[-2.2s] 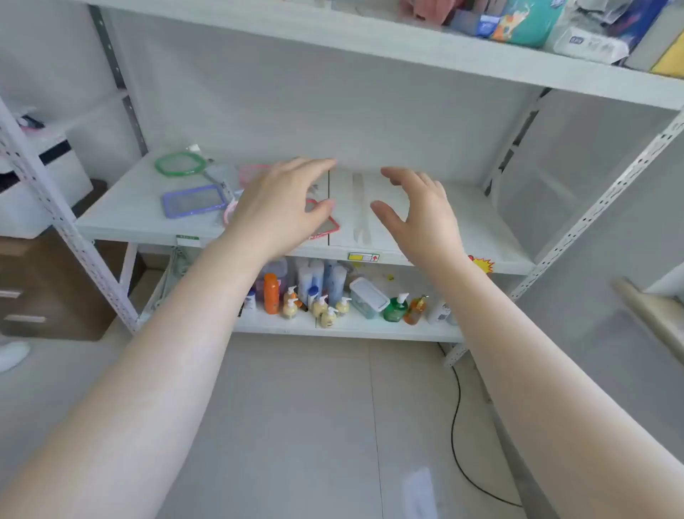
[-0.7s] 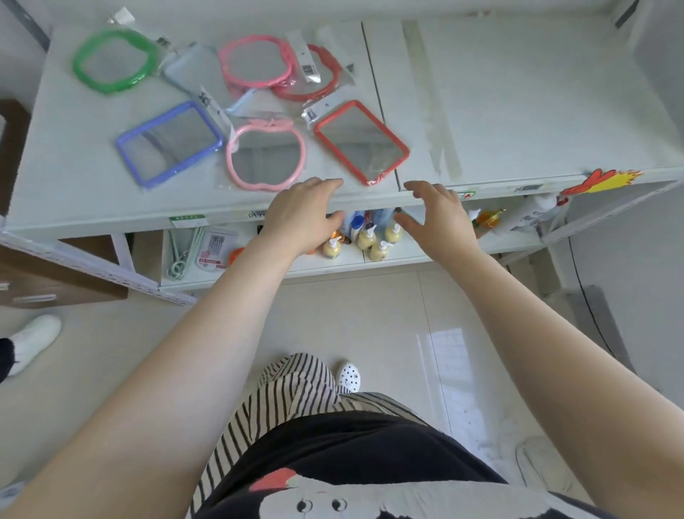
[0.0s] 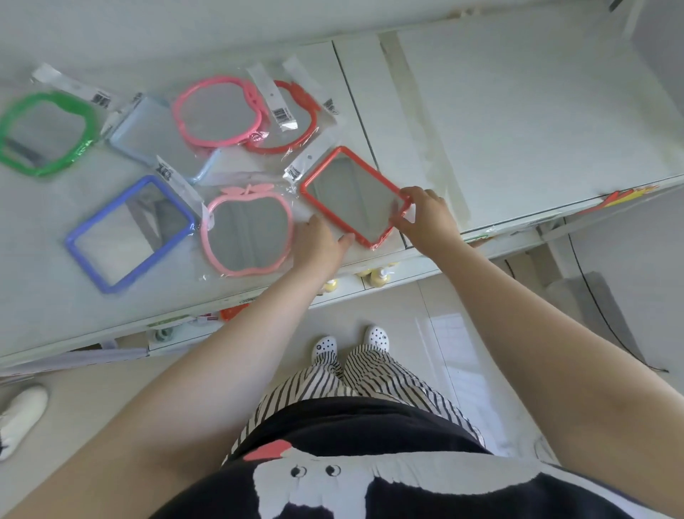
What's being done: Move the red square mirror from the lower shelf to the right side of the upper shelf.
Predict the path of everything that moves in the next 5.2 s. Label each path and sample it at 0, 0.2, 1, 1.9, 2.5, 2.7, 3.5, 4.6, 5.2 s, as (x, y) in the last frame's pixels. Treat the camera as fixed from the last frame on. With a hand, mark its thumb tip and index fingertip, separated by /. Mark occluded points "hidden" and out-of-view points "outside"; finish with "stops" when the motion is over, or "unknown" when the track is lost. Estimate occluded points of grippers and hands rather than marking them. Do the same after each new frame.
red rectangular mirror: (355, 197) (356, 197) (470, 193) (668, 254) (679, 164) (670, 144) (631, 62) (601, 51) (604, 49)
left hand: (354, 232)/(324, 229) (354, 215)/(348, 225) (451, 205)/(441, 187) (664, 295)/(662, 252) (673, 192)/(670, 154) (671, 169)/(665, 135) (645, 89)/(621, 67) (603, 75)/(590, 61) (636, 81)/(620, 58)
right hand: (393, 216)/(401, 194) (393, 208)/(406, 185) (501, 226)/(507, 231) outside outside outside outside/(679, 73) (635, 69)/(635, 61) (664, 80)/(662, 64)

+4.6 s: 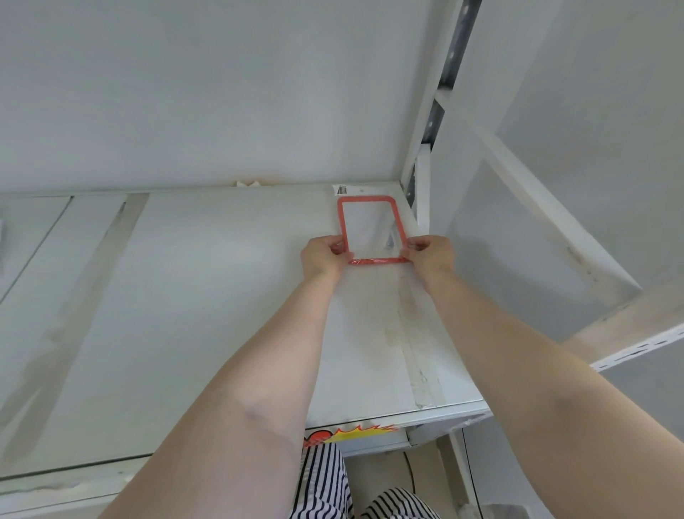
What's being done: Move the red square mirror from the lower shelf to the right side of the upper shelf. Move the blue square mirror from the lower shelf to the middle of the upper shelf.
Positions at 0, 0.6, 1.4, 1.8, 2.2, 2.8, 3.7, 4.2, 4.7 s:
left hand: (350, 255)/(342, 239) (340, 270)/(330, 241) outside/(91, 459) outside outside outside outside outside outside
right hand: (402, 251)/(407, 242) (393, 271)/(398, 251) outside/(160, 476) outside outside outside outside outside outside

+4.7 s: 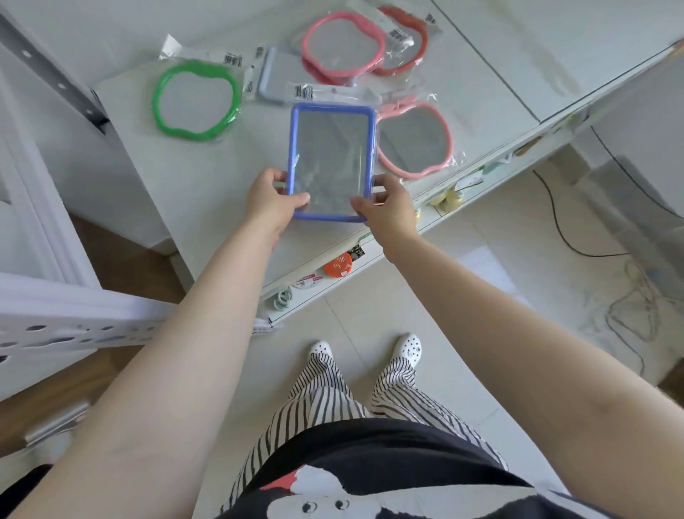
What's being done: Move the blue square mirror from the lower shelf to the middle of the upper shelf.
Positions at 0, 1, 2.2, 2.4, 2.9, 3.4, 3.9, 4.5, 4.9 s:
blue rectangular mirror: (331, 163) (619, 233) outside outside outside outside outside outside outside
left hand: (306, 198)/(293, 178) (613, 271)/(603, 255) outside/(679, 104) outside outside outside outside outside outside
right hand: (356, 200)/(365, 188) (661, 286)/(681, 292) outside outside outside outside outside outside outside

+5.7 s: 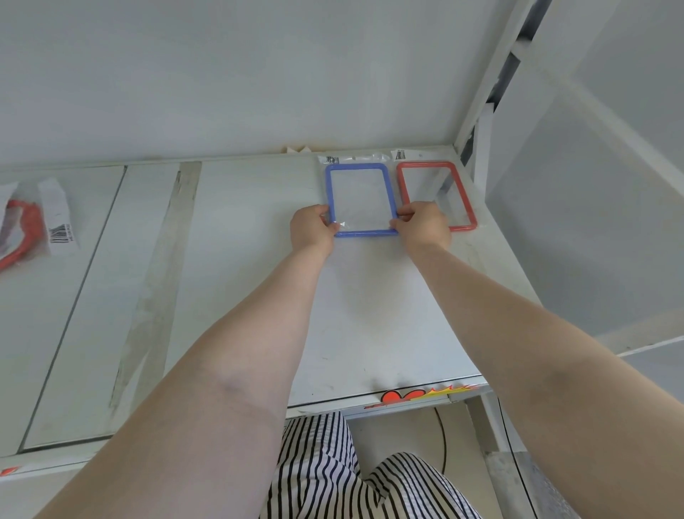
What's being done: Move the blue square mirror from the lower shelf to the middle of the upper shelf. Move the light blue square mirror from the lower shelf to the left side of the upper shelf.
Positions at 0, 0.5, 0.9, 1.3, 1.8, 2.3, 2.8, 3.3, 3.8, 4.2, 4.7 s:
left hand: (336, 223)/(325, 208) (321, 240)/(309, 216) (228, 352)/(230, 306) outside outside outside outside outside outside outside outside
right hand: (395, 219)/(400, 212) (392, 242)/(401, 225) (312, 323)/(315, 293) (56, 471)/(72, 421) outside outside outside outside outside outside outside

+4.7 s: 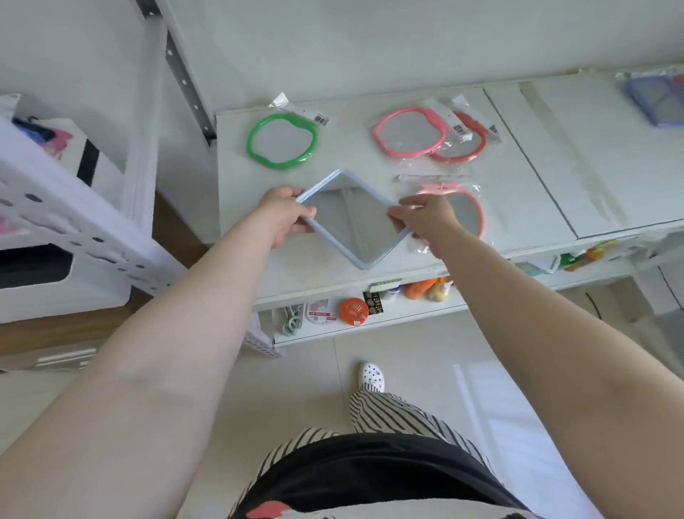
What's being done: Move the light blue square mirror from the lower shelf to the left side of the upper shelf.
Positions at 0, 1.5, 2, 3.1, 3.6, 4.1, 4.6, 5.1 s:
light blue rectangular mirror: (354, 218) outside outside outside (648, 105) (615, 106) stops
left hand: (312, 215)/(311, 198) (661, 360)/(648, 338) outside outside/(679, 158) (648, 124)/(638, 114) (612, 121)/(611, 125) (609, 128)/(614, 131) (613, 124)/(604, 127)
right hand: (389, 210)/(399, 205) outside outside outside outside (657, 117)/(651, 109) (651, 124)/(644, 116) (651, 123)/(648, 114)

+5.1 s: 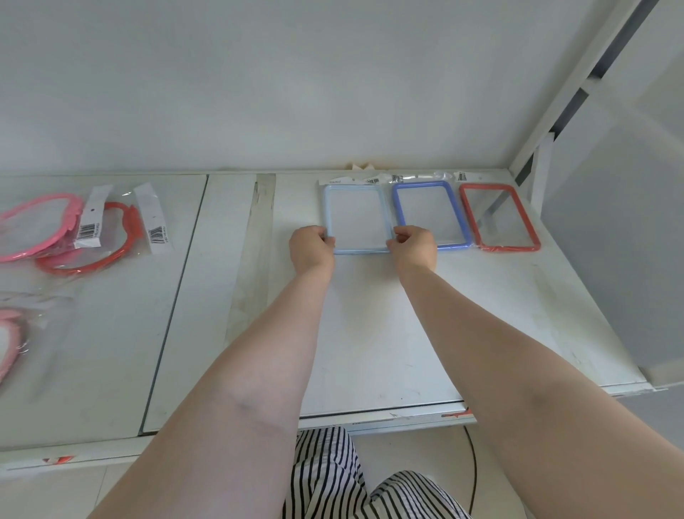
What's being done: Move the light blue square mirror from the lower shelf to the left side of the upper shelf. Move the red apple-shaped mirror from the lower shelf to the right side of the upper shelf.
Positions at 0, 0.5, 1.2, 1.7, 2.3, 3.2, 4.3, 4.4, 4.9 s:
left hand: (327, 239)/(326, 239) (332, 252)/(322, 227) (243, 423)/(247, 372) outside outside outside outside outside (18, 272)/outside
right hand: (393, 241)/(398, 228) (399, 257)/(406, 240) (320, 419)/(326, 382) outside outside outside outside outside (85, 249)/(145, 245)

